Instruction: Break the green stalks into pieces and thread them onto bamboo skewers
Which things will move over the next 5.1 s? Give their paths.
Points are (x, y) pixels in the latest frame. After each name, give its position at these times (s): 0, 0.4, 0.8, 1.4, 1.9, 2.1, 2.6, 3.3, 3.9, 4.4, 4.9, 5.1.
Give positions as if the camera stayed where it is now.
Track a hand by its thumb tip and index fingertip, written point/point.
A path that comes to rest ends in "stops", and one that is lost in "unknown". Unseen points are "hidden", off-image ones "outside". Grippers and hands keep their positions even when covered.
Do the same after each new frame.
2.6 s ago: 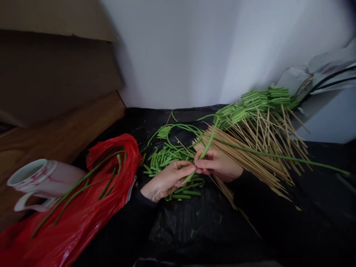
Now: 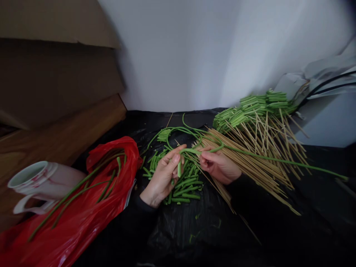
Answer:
long green stalk: (214, 150) (214, 151) (213, 152) (213, 148) (210, 148) (212, 147) (214, 151) (210, 149) (216, 151) (215, 152) (211, 153) (206, 155)
handful of short green stalk pieces: hidden hidden hidden (165, 162) (178, 190) (177, 186) (175, 176) (175, 192) (177, 176) (175, 177) stops
left hand: (183, 155)/(186, 150) (184, 158)/(188, 151) (186, 157)/(186, 157) (172, 152)/(173, 144) (199, 173)/(197, 178) (195, 166)/(191, 169) (182, 153)/(178, 161) (197, 169)/(197, 178) (187, 157)/(181, 165) (181, 152)/(185, 159) (177, 151)/(180, 167) (174, 149)/(177, 170)
right hand: (202, 154)/(202, 154) (198, 156)/(200, 159) (196, 159)/(196, 161) (203, 150)/(205, 158) (195, 160)/(199, 166) (203, 150)/(207, 156) (195, 162)/(197, 163) (197, 159)/(197, 161) (199, 160)/(202, 160) (196, 163)/(199, 164) (191, 173)/(193, 172) (187, 181)/(189, 179)

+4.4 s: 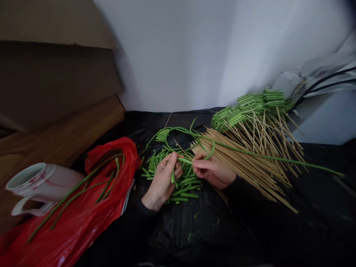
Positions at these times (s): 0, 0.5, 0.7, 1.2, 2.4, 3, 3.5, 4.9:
long green stalk: (212, 151) (208, 153) (204, 154) (215, 151) (213, 151) (211, 152) (212, 152) (212, 155)
handful of short green stalk pieces: (173, 177) (173, 179) (173, 179) (166, 174) (176, 179) (176, 174) (176, 176) (169, 186)
left hand: (178, 151)/(183, 159) (175, 150)/(178, 166) (171, 149)/(174, 170) (168, 147)/(172, 157) (186, 158)/(184, 164) (182, 154)/(187, 151) (184, 157)/(187, 155) (177, 168)/(170, 177)
right hand: (193, 163)/(196, 164) (188, 172)/(190, 171) (185, 180)/(186, 178) (203, 162)/(209, 164) (198, 158)/(202, 159) (196, 159)/(200, 161) (197, 157)/(202, 160) (204, 165)/(211, 166)

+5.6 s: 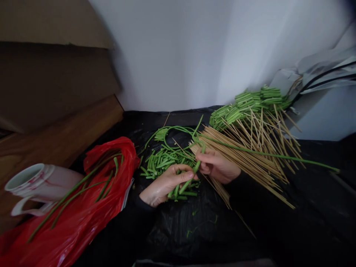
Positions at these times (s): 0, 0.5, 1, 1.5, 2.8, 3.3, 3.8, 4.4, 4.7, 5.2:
long green stalk: (202, 151) (207, 151) (210, 153) (209, 154) (217, 143) (216, 159) (213, 145) (214, 148) (219, 152) (214, 150)
handful of short green stalk pieces: (175, 190) (172, 178) (162, 170) hidden hidden hidden hidden hidden hidden hidden
left hand: (196, 173)/(194, 178) (183, 158)/(178, 162) (170, 148)/(166, 157) (191, 167)/(192, 165) (186, 164)/(184, 162) (183, 158)/(184, 163) (194, 170)/(190, 172) (189, 166)/(188, 168) (177, 154)/(176, 160) (192, 166)/(191, 168)
right hand: (197, 156)/(199, 160) (196, 160)/(200, 160) (211, 152)/(215, 152) (207, 151)/(210, 153) (197, 159)/(200, 157) (192, 169)/(193, 167) (196, 157)/(199, 159) (198, 154)/(203, 157) (195, 159)/(196, 160) (193, 164)/(195, 165)

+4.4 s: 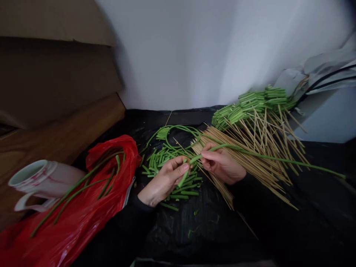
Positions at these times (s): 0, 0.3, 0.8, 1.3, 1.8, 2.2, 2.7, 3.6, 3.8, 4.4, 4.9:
long green stalk: (217, 148) (222, 151) (217, 150) (217, 147) (223, 149) (222, 142) (214, 149) (205, 153) (203, 155) (207, 158) (207, 160)
handful of short green stalk pieces: hidden (176, 166) (178, 167) (179, 168) (180, 169) (161, 156) (176, 176) (175, 183) (176, 187) (173, 170) (167, 166)
left hand: (191, 165)/(190, 168) (180, 153)/(178, 159) (194, 166)/(193, 167) (196, 169)/(193, 174) (197, 168)/(196, 170) (177, 150)/(173, 156) (184, 154)/(186, 169) (193, 164)/(195, 173) (197, 171)/(197, 178) (182, 154)/(181, 160) (172, 151)/(175, 155)
right hand: (201, 153)/(205, 156) (197, 159)/(199, 159) (195, 163)/(198, 164) (198, 154)/(200, 157) (196, 155)/(202, 161) (193, 158)/(202, 165) (189, 167)/(196, 169) (199, 154)/(202, 159) (195, 160)/(198, 164) (195, 160)/(196, 160) (199, 162)/(203, 164)

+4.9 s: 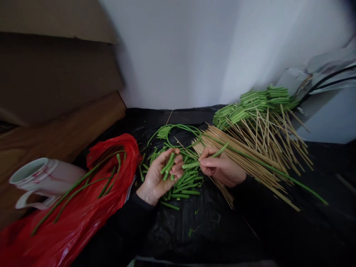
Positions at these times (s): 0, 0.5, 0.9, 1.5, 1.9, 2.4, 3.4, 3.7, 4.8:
long green stalk: (209, 159) (201, 163) (199, 166) (196, 166) (198, 165) (187, 166) hidden hidden hidden
long curled green stalk: (244, 154) (244, 154) (244, 154) (244, 154) (244, 154) (244, 154) (244, 154) (244, 150) (243, 120)
handful of short green stalk pieces: (168, 165) (176, 186) (178, 187) (172, 173) (179, 183) (166, 166) (173, 179) (167, 161) (172, 173)
left hand: (173, 150)/(177, 154) (198, 171)/(195, 176) (199, 173)/(196, 176) (184, 154)/(186, 163) (198, 171)/(193, 177) (176, 149)/(175, 156) (186, 158)/(183, 167) (167, 145)/(169, 149) (183, 155)/(179, 161)
right hand: (200, 162)/(204, 163) (203, 154)/(203, 157) (200, 156)/(202, 158) (194, 167)/(195, 166) (199, 158)/(201, 158) (193, 164)/(194, 166) (197, 155)/(200, 168) (221, 136)/(218, 143) (244, 120)/(243, 125)

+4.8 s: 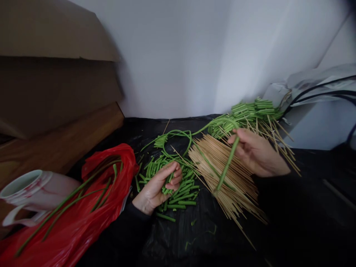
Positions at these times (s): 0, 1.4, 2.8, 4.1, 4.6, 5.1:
long curled green stalk: (233, 131) (211, 146) (205, 147) (204, 151) (207, 157) (204, 157)
handful of short green stalk pieces: (169, 183) (160, 169) hidden hidden hidden hidden
left hand: (179, 165)/(176, 170) (169, 157)/(170, 164) (195, 186)/(198, 193) (197, 182)/(193, 188) (174, 160)/(173, 168) (185, 168)/(187, 178)
right hand: (234, 131)/(233, 136) (203, 150)/(206, 152) (202, 155)/(199, 153) (199, 157)/(200, 158) (196, 164)/(200, 166) (196, 168)/(197, 170)

